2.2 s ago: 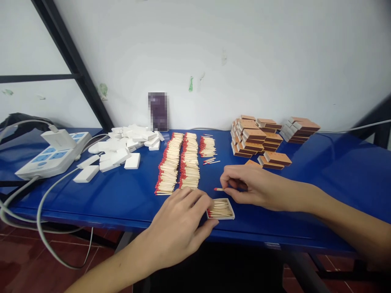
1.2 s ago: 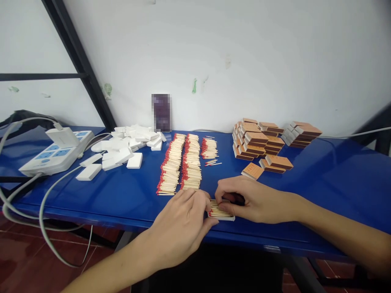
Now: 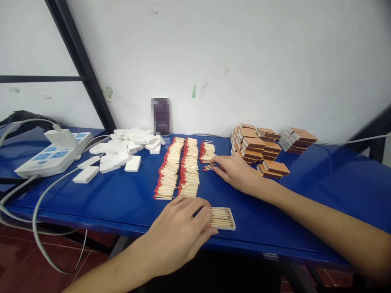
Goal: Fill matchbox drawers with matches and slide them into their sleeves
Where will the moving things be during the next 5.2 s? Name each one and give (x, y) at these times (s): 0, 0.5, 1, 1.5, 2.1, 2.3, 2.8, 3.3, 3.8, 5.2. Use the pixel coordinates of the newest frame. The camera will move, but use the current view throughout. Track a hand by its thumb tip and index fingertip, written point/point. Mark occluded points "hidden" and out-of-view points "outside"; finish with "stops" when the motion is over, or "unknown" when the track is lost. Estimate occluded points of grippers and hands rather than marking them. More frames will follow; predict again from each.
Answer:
small bunch of red-tipped matches: (210, 167) (211, 172) (211, 172) (211, 172) (210, 172) (210, 172) (211, 172) (211, 172) (211, 171) (216, 184)
right hand: (212, 167)/(211, 169) (215, 170)/(213, 172) (213, 166)/(206, 164) (213, 166)/(207, 164) (211, 167)/(206, 165) (212, 167)/(207, 164) (213, 166)/(206, 163) (213, 166)/(208, 167) (214, 168)/(209, 170) (218, 183)/(214, 185)

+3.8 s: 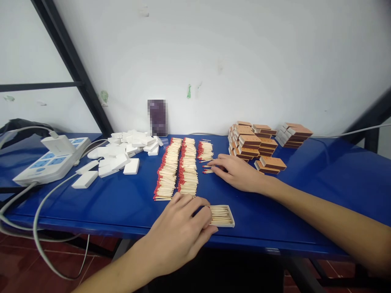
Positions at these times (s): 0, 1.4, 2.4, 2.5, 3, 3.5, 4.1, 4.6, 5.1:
white matchbox drawer: (221, 216) (220, 215) (219, 214) (218, 213) (213, 209) (212, 213) (212, 213) (217, 212) (215, 216)
orange matchbox sleeve: hidden hidden hidden hidden (259, 179) (259, 179) (259, 179) (257, 187) (235, 214)
small bunch of red-tipped matches: (209, 170) (214, 182) (217, 184) (217, 184) (216, 194) (211, 209) (211, 211) hidden hidden
left hand: (214, 226)/(208, 228) (213, 225)/(211, 220) (212, 226)/(212, 214) (211, 225)/(212, 209) (208, 221)/(205, 192) (210, 221)/(209, 205) (213, 221)/(212, 209) (212, 221)/(218, 208) (210, 229)/(222, 206)
right hand: (212, 167)/(207, 169) (216, 181)/(213, 183) (221, 185)/(222, 188) (220, 185)/(223, 188) (219, 196)/(225, 201) (216, 212)/(216, 218) (219, 213)/(219, 217) (269, 195)/(246, 184) (234, 228)/(222, 207)

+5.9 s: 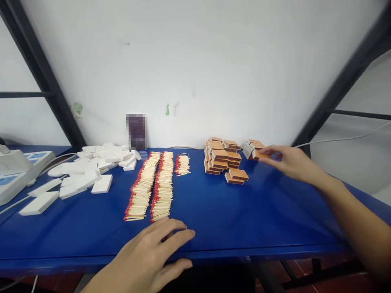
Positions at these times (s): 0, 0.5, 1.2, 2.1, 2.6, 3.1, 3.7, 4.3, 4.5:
orange matchbox sleeve: (263, 155) (257, 162) stops
white matchbox drawer: (103, 184) (103, 184) (101, 185) (133, 191) (192, 245) (187, 242) stops
orange matchbox sleeve: (238, 174) (238, 174) (238, 175) (232, 188) (237, 192) stops
loose cluster of red-tipped matches: hidden hidden hidden (182, 171) (181, 172) (180, 182) (183, 186) stops
left hand: (186, 261)/(196, 236) (188, 259)/(195, 249) (107, 190)/(106, 183) (126, 199)/(141, 186) (178, 240)/(192, 234) (189, 248)/(195, 229) (193, 253)/(195, 228) (189, 250)/(195, 225) (188, 250)/(194, 226)
right hand: (259, 161)/(258, 159) (257, 164)/(254, 164) (244, 179)/(237, 174) (215, 188)/(209, 186) (183, 175)/(179, 172) (185, 186)/(178, 187) (191, 191)/(192, 189) (185, 191)/(180, 179) (180, 194)/(179, 178)

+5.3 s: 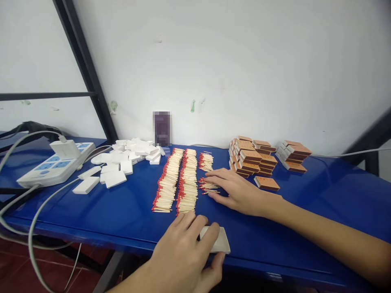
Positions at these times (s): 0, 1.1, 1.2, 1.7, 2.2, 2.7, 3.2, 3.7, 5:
small bunch of red-tipped matches: hidden (208, 189) (209, 190) (210, 195) (214, 200) stops
right hand: (209, 194)/(202, 183) (213, 189)/(214, 194) (214, 189)/(215, 196) (215, 195)/(213, 200) (217, 187)/(214, 192) (217, 190)/(212, 193) (218, 189)/(210, 190) (218, 192)/(218, 196) (218, 190)/(218, 193)

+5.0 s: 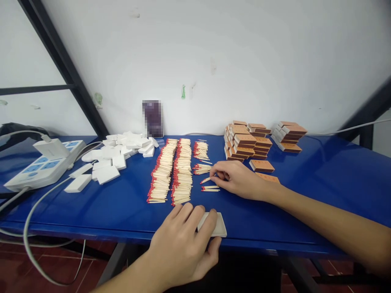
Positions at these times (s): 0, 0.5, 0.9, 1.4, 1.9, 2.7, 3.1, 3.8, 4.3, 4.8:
white matchbox drawer: (213, 225) (213, 225) (213, 226) (223, 234) (219, 231) (214, 225) stops
small bunch of red-tipped matches: (210, 187) (211, 192) stops
left hand: (214, 234)/(217, 212) (214, 234)/(217, 214) (215, 235)/(218, 215) (228, 248)/(223, 221) (225, 243)/(220, 216) (219, 236)/(212, 209) (221, 237)/(212, 209) (220, 236)/(215, 206) (218, 235)/(215, 209) (216, 235)/(214, 208)
right hand: (213, 177)/(213, 181) (214, 181)/(216, 186) (212, 176)/(213, 181) (208, 174)/(206, 176) (214, 186)/(215, 191) (228, 192)/(222, 192) (223, 190)/(218, 190) (207, 173)/(206, 177) (210, 177)/(211, 182) (216, 185)/(219, 190)

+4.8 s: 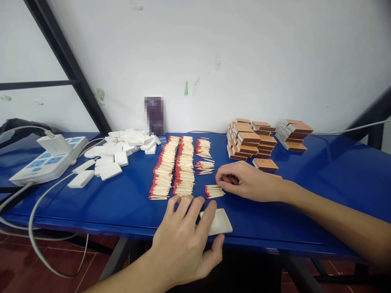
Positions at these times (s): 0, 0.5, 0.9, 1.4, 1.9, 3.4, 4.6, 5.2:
small bunch of red-tipped matches: (214, 191) (214, 187) (214, 188) (212, 218) (216, 220) (215, 219) (214, 220) (222, 220)
left hand: (218, 233)/(216, 205) (214, 231)/(214, 212) (210, 223)/(211, 207) (213, 225)/(213, 209) (212, 230)/(216, 211) (215, 228)/(216, 210) (216, 225)/(217, 206) (213, 223)/(219, 219)
right hand: (218, 183)/(221, 188) (213, 188)/(212, 191) (213, 186)/(214, 192) (214, 221)/(214, 221) (218, 196)/(213, 192) (217, 219)/(218, 221) (218, 220)/(220, 224) (211, 173)/(207, 174)

